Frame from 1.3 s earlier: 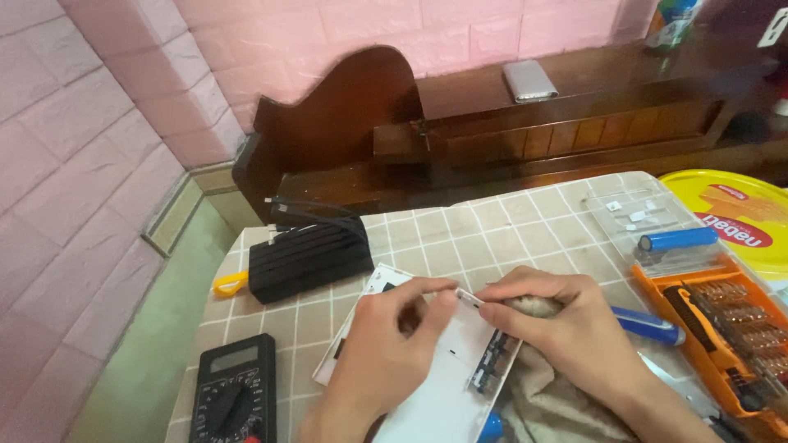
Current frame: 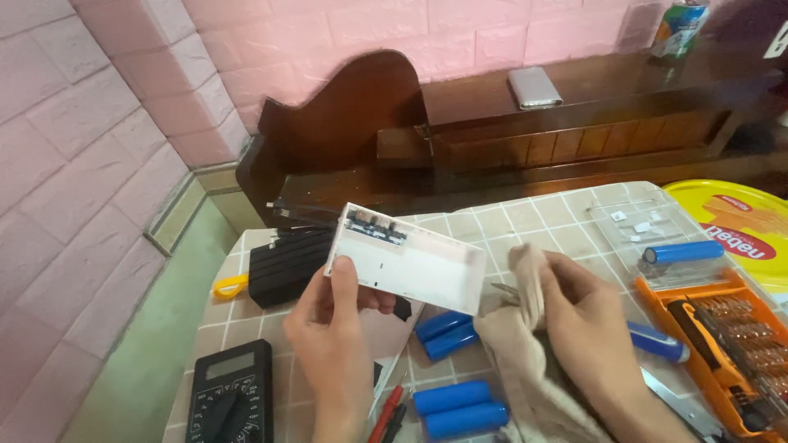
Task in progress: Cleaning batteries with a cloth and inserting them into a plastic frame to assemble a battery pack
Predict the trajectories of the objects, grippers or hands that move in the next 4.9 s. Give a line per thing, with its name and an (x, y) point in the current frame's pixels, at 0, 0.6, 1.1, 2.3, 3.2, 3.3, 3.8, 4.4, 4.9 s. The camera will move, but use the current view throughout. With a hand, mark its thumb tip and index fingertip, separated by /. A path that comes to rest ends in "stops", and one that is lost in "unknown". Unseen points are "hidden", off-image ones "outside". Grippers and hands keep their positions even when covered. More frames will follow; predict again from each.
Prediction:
white plastic battery case: (406, 260) (435, 280) (495, 301) (508, 303) (495, 261) (493, 258) (487, 253) (509, 277) (501, 261)
beige cloth: (529, 363) (532, 368) (542, 393) (551, 407) (540, 388) (540, 387) (546, 385) (549, 400) (547, 396)
left hand: (345, 260)/(370, 257) (437, 309)/(419, 270) (492, 334)/(479, 284) (511, 348)/(491, 282) (487, 323)/(489, 264) (484, 320)/(487, 262) (484, 324)/(482, 320) (490, 326)/(496, 268) (487, 322)/(493, 307)
right hand: (527, 258)/(506, 268) (505, 274)/(497, 256) (512, 301)/(502, 280) (508, 302)/(502, 285) (489, 300)/(487, 265) (486, 299)/(488, 262) (513, 280)/(493, 277) (511, 278)/(491, 268) (494, 308)/(488, 267)

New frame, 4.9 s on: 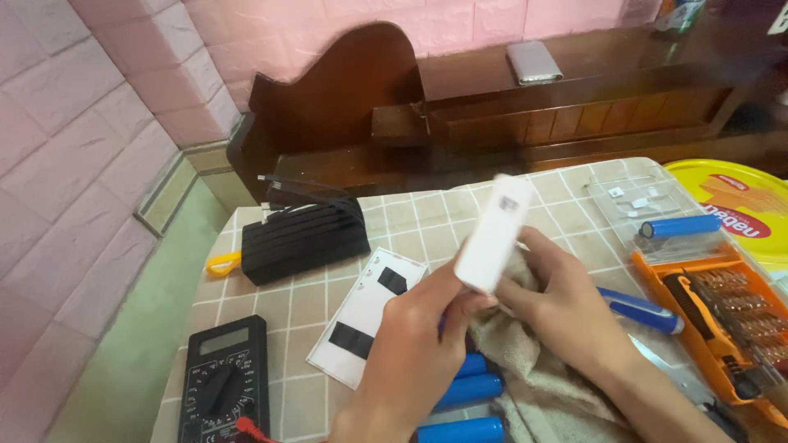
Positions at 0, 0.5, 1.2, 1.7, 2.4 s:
beige cloth: (539, 369) (541, 367) (547, 376) (545, 384) (540, 375)
left hand: (480, 296)/(487, 281) (479, 299)/(483, 301) (477, 296)/(486, 301) (478, 294)/(478, 306) (477, 294)/(476, 305)
right hand: (488, 283)/(482, 243) (518, 245)/(515, 279) (497, 282)/(492, 266) (505, 249)/(501, 277) (511, 265)/(521, 287)

